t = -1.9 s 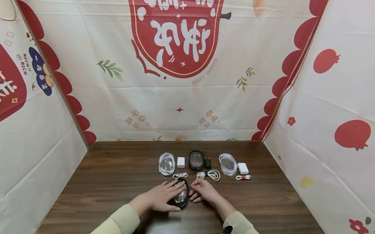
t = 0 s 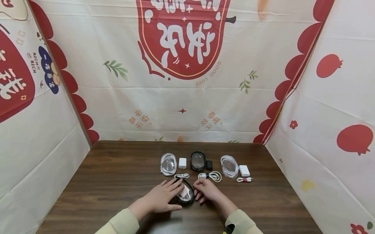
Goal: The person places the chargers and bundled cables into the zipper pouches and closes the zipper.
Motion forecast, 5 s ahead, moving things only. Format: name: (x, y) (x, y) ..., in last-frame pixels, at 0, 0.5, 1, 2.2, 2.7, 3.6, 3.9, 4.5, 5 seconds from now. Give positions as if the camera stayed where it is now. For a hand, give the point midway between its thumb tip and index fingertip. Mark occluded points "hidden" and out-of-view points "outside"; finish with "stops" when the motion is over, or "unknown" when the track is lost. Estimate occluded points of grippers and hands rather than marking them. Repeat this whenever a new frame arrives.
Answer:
right hand: (200, 187) (200, 187) (202, 189) (203, 189) (202, 185) (204, 190) (203, 195) (203, 193) (201, 187)

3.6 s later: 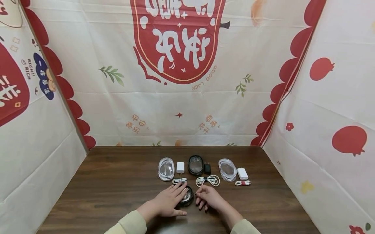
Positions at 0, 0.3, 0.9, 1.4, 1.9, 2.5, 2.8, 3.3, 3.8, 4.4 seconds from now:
right hand: (202, 194) (202, 199) (201, 198) (199, 191) (199, 191) (201, 194) (201, 197) (199, 200) stops

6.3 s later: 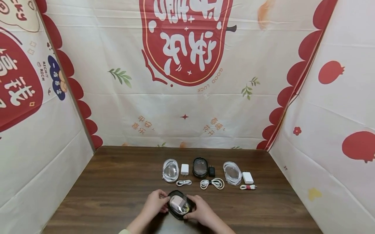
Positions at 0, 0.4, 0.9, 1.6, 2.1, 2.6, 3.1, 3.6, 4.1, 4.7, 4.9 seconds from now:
black-rimmed clear zipper pouch: (179, 205) (171, 198) (156, 192) (146, 179) (144, 172) stops
left hand: (175, 198) (166, 194) (150, 189) (140, 178) (140, 172) (140, 170) (154, 172) (170, 174) (178, 175) stops
right hand: (191, 206) (186, 200) (174, 198) (160, 185) (158, 178) (159, 175) (169, 178) (181, 179) (188, 177) stops

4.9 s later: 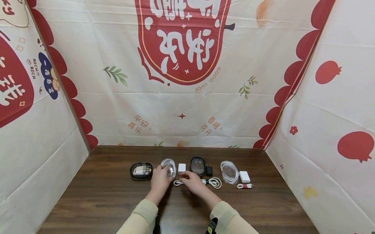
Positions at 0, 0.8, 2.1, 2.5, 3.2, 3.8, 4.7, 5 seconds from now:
white-rimmed clear zipper pouch: (168, 170) (167, 171) (164, 190) (164, 195) (162, 195) stops
left hand: (178, 175) (175, 178) (168, 194) (168, 196) (165, 196) (163, 194) (161, 198) (158, 192)
right hand: (186, 177) (186, 176) (183, 191) (181, 192) (179, 197) (179, 202) (178, 205) (177, 205)

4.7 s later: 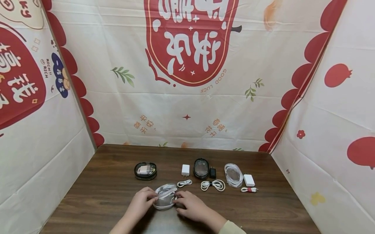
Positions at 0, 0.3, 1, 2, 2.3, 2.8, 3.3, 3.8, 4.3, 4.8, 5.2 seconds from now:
white-rimmed clear zipper pouch: (165, 197) (164, 197) (164, 195) (166, 192) (166, 192) (166, 191) (171, 193) (173, 193) (173, 194) (171, 192) (168, 190)
small bundled white cable: (185, 183) (185, 183) (185, 183) (183, 183) (183, 185) (186, 185) (176, 190) (173, 193) (172, 193) (171, 191) (167, 189)
left hand: (164, 198) (161, 192) (161, 186) (163, 184) (163, 184) (164, 183) (169, 184) (172, 185) (172, 185) (169, 183) (166, 181)
right hand: (180, 206) (180, 206) (183, 195) (193, 185) (193, 188) (196, 185) (187, 188) (183, 192) (183, 192) (184, 188) (192, 177)

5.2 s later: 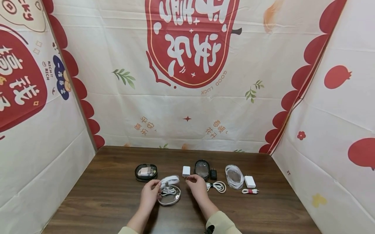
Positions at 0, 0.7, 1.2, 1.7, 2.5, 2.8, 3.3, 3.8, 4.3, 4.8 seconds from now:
square white charger: (186, 171) (186, 171) (185, 172) (183, 178) (187, 183) (188, 187) (179, 195) (176, 197) stops
right hand: (193, 179) (191, 173) (189, 173) (189, 178) (194, 184) (194, 187) (185, 194) (183, 196) stops

